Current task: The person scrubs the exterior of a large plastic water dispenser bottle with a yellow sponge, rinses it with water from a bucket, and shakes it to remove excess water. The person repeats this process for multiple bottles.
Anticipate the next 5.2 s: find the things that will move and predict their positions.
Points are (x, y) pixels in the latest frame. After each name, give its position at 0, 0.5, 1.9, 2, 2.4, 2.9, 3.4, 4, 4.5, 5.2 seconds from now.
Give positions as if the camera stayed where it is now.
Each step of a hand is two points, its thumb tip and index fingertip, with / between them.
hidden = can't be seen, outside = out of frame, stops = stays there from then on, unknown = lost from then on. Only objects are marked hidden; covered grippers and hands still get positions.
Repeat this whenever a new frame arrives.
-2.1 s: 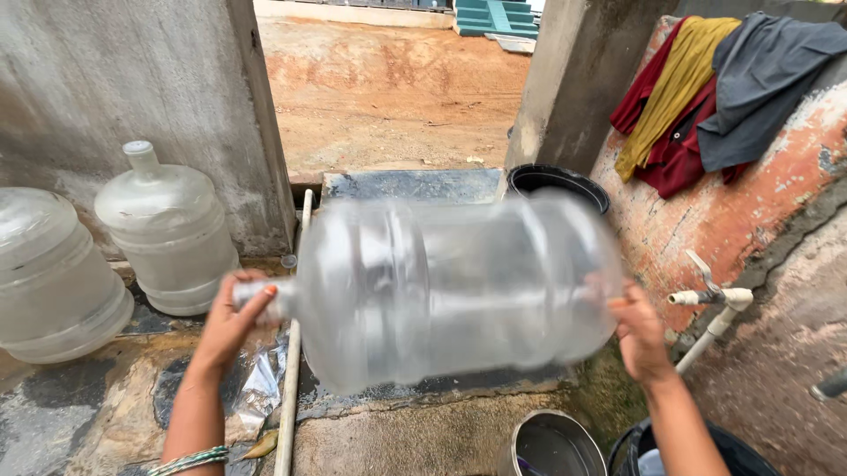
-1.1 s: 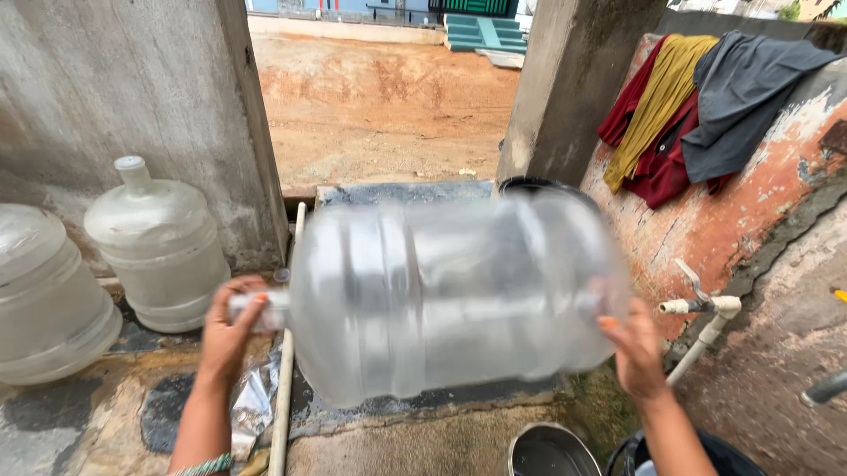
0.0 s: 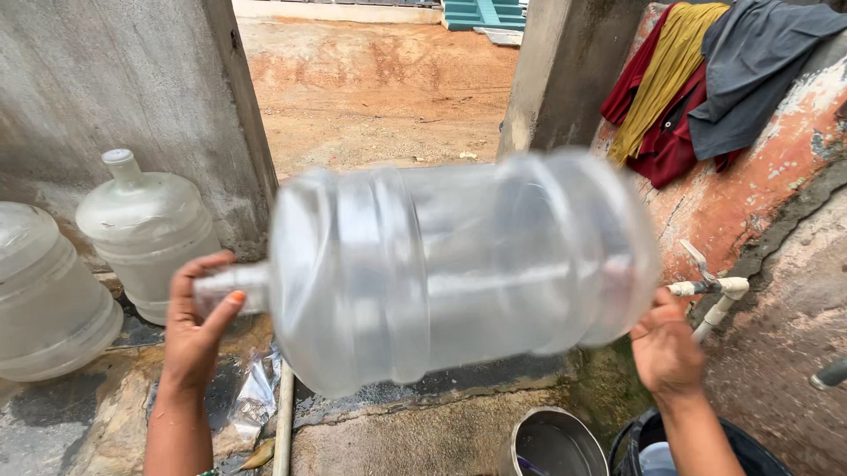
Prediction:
large clear plastic water bottle: (453, 271) (441, 309) (451, 385) (451, 377) (452, 375) (449, 269) (440, 318) (459, 265) (443, 394) (454, 289)
left hand: (234, 297)/(227, 277) (226, 282)/(246, 297) (295, 336)/(292, 372) (295, 335)/(294, 366) (296, 345)/(293, 376) (246, 302)/(250, 296) (244, 300)/(272, 323) (206, 287)/(214, 288) (287, 332)/(285, 379) (251, 288)/(256, 291)
right hand: (670, 314)/(651, 318) (616, 310)/(581, 301) (561, 332)/(561, 352) (563, 327)/(560, 349) (561, 327)/(569, 345) (616, 304)/(627, 265) (594, 300)/(581, 295) (651, 305)/(626, 272) (553, 329)/(551, 339) (635, 308)/(608, 288)

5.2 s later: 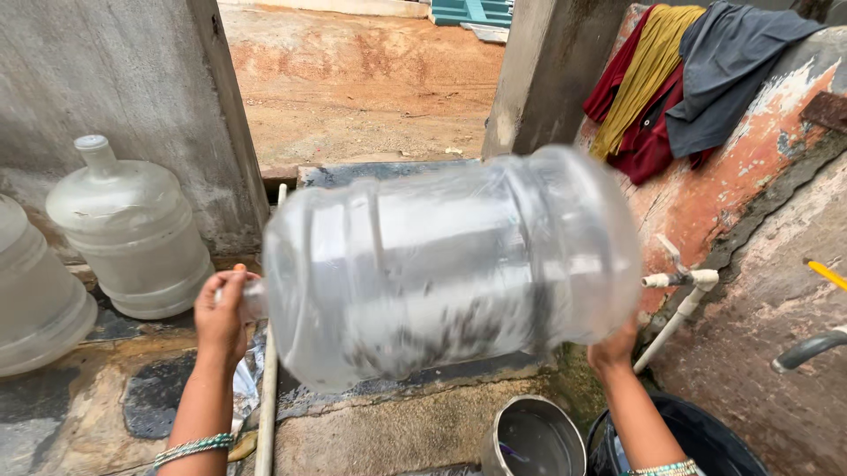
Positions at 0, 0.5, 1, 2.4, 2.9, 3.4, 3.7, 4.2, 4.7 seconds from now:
large clear plastic water bottle: (447, 268) (439, 319) (453, 259) (435, 380) (470, 270) (424, 352) (444, 236) (431, 297) (434, 235)
left hand: (240, 268)/(244, 272) (270, 293)/(267, 302) (250, 271)/(244, 267) (275, 319)/(275, 355) (226, 281)/(223, 278) (270, 299)/(266, 332) (189, 288)/(179, 264) (235, 275)/(245, 294) (189, 279)/(187, 260)
right hand: (627, 287)/(601, 267) (571, 298)/(572, 301) (639, 286)/(613, 260) (550, 315)/(550, 328) (627, 293)/(608, 268) (539, 301)/(537, 301) (678, 306)/(634, 261) (599, 284)/(568, 275) (665, 291)/(623, 269)

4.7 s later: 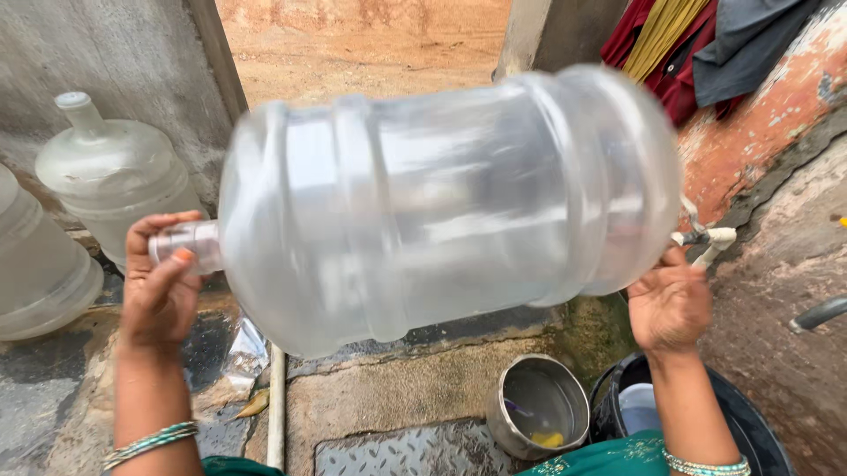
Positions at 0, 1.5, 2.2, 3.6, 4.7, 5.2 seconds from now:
large clear plastic water bottle: (439, 209) (435, 316) (444, 256) (376, 290) (272, 298) (450, 292)
left hand: (185, 254)/(181, 233) (270, 283)/(276, 319) (209, 259)/(213, 259) (191, 226)/(163, 211) (64, 278)/(53, 268) (226, 282)/(260, 238)
right hand: (681, 268)/(637, 246) (575, 282)/(554, 301) (636, 274)/(594, 257) (544, 301)/(497, 335) (219, 222)/(249, 165) (595, 263)/(584, 271)

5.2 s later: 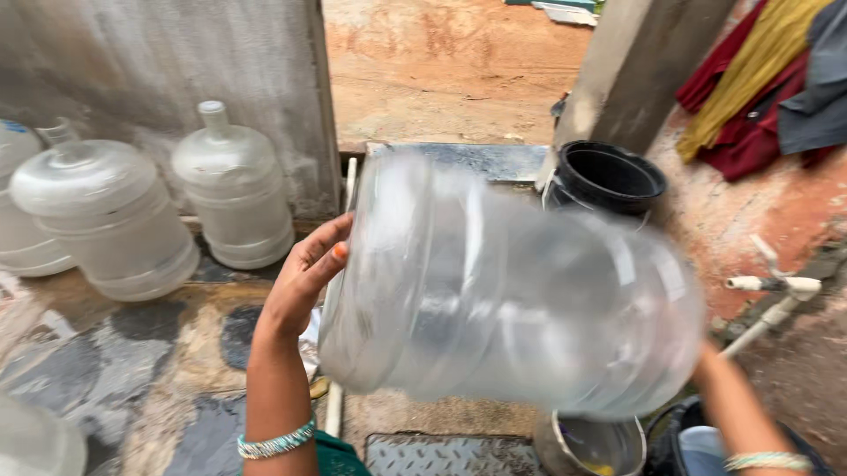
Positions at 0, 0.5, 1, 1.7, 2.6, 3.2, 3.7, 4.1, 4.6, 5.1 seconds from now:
large clear plastic water bottle: (510, 294) (488, 266) (494, 222) (495, 223) (497, 210) (477, 314) (507, 240) (485, 304) (492, 237) (502, 232)
left hand: (340, 251)/(357, 221) (376, 247)/(347, 210) (384, 234)/(353, 193) (320, 235)/(329, 209) (384, 250)/(333, 188) (389, 262)/(348, 285) (400, 239)/(368, 205) (393, 256)/(354, 258) (390, 240)/(354, 208) (358, 229)/(350, 207)
right hand: (650, 286)/(636, 295) (666, 277)/(630, 283) (733, 283)/(647, 281) (751, 279)/(722, 267) (696, 269)/(664, 262) (647, 288)/(629, 314) (692, 278)/(666, 272) (649, 293)/(632, 323) (676, 280)/(644, 279) (712, 268)/(682, 273)

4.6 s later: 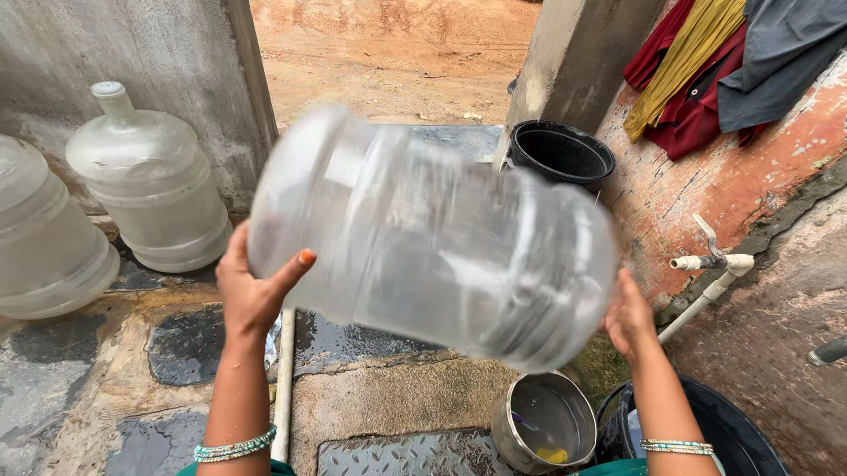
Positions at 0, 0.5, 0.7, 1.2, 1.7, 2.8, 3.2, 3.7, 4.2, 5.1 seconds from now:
large clear plastic water bottle: (437, 241) (446, 236) (448, 217) (401, 340) (397, 345) (391, 347) (444, 227) (437, 344) (454, 219) (460, 218)
left hand: (313, 257)/(275, 221) (271, 248)/(271, 220) (272, 282)/(252, 206) (304, 272)/(278, 295) (320, 284)/(284, 303) (316, 286)/(275, 304) (253, 248)/(262, 223) (325, 285)/(305, 303) (309, 280)/(266, 202) (276, 270)/(269, 207)
right hand: (627, 271)/(597, 271) (659, 258)/(633, 264) (706, 265)/(653, 240) (598, 297)/(560, 342) (572, 323)/(544, 364) (527, 317)/(514, 346) (668, 235)/(648, 234) (602, 288)/(597, 321) (648, 275)/(633, 264) (659, 268)/(637, 257)

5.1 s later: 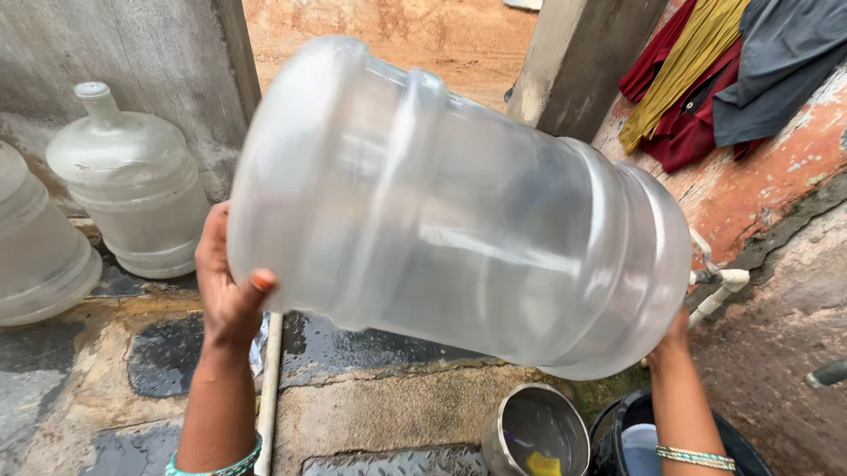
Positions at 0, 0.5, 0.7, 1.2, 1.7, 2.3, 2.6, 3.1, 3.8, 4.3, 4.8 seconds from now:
large clear plastic water bottle: (461, 222) (437, 344) (455, 234) (436, 294) (465, 207) (424, 363) (462, 206) (432, 335) (471, 217) (441, 280) (471, 239)
left hand: (271, 277)/(264, 210) (333, 288)/(303, 304) (267, 257)/(277, 230) (317, 277)/(294, 262) (248, 283)/(251, 204) (328, 295)/(291, 306) (229, 264)/(230, 196) (330, 280)/(292, 289) (316, 297)/(265, 206) (306, 270)/(293, 248) (334, 266)/(298, 209)
right hand: (660, 274)/(638, 262) (600, 303)/(591, 342) (680, 268)/(646, 268) (610, 291)/(589, 313) (711, 266)/(678, 260) (582, 319)/(576, 353) (706, 264)/(673, 257) (596, 324)/(584, 344) (696, 260)/(668, 249) (628, 287)/(616, 287) (682, 277)/(655, 276)

